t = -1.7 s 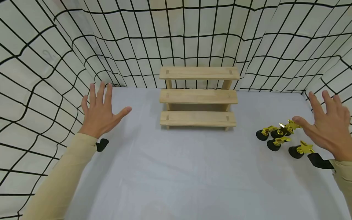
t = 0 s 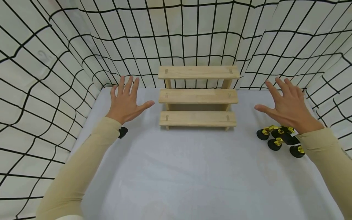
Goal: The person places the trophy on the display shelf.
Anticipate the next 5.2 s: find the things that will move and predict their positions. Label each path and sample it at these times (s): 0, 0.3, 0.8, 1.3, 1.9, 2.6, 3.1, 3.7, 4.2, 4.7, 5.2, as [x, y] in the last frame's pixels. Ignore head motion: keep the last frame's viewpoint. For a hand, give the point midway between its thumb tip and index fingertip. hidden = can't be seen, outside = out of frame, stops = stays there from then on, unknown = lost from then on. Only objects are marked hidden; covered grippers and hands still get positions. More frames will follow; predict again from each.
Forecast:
three-tier wooden display shelf: [198, 97] [198, 97] [198, 97] [198, 97] [198, 97] [199, 97] [198, 97] [197, 102] [197, 107] [196, 113] [197, 118]
left hand: [139, 90] [148, 91] unknown
right hand: [253, 94] [246, 95] [236, 96] [228, 96] [220, 94] [217, 101] [217, 102] [217, 106] [218, 113] [219, 119] [219, 124]

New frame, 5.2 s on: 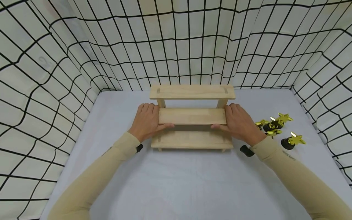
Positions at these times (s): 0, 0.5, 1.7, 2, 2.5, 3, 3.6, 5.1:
right hand: [213, 121] [213, 125] [251, 107] [270, 104] [299, 109] [308, 123] [292, 136] [282, 140]

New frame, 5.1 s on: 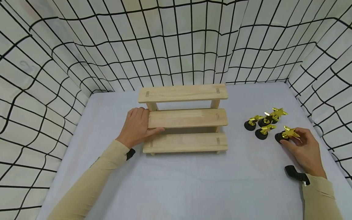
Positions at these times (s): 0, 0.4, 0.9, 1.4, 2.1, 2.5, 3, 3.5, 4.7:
gold star trophy with black base: [286, 135] [287, 135] [285, 132] [290, 130] [283, 123] [275, 117] [252, 117] [230, 119] [215, 122]
right hand: [277, 135] [278, 135] [277, 133] [282, 131] [276, 126] [267, 121] [246, 120] [225, 122] [211, 126]

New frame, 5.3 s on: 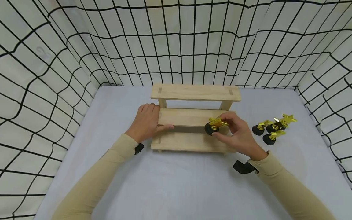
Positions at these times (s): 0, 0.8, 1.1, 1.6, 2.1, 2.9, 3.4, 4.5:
gold star trophy with black base: [215, 126] [198, 130] [193, 134] [186, 137] [178, 140] [172, 141] [169, 141] [167, 140]
right hand: [210, 129] [193, 133] [188, 136] [179, 139] [172, 142] [164, 140] [161, 141] [160, 140]

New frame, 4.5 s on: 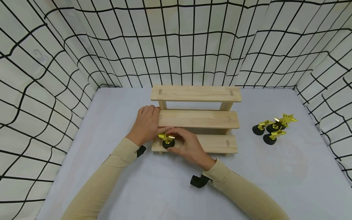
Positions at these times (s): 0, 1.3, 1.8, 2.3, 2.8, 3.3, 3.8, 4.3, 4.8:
right hand: [160, 142] [198, 133] [224, 125] [251, 115] [280, 108] [292, 107] [293, 109] [291, 112] [284, 116]

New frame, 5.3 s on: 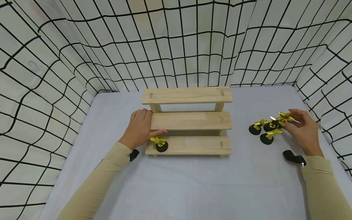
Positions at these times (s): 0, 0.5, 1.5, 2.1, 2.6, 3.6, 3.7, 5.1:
gold star trophy with black base: [283, 119] [284, 119] [284, 119] [288, 119] [292, 118] [296, 118] [297, 118] [273, 123]
right hand: [278, 117] [274, 117] [274, 119] [278, 119] [280, 120] [286, 119] [286, 119] [265, 125]

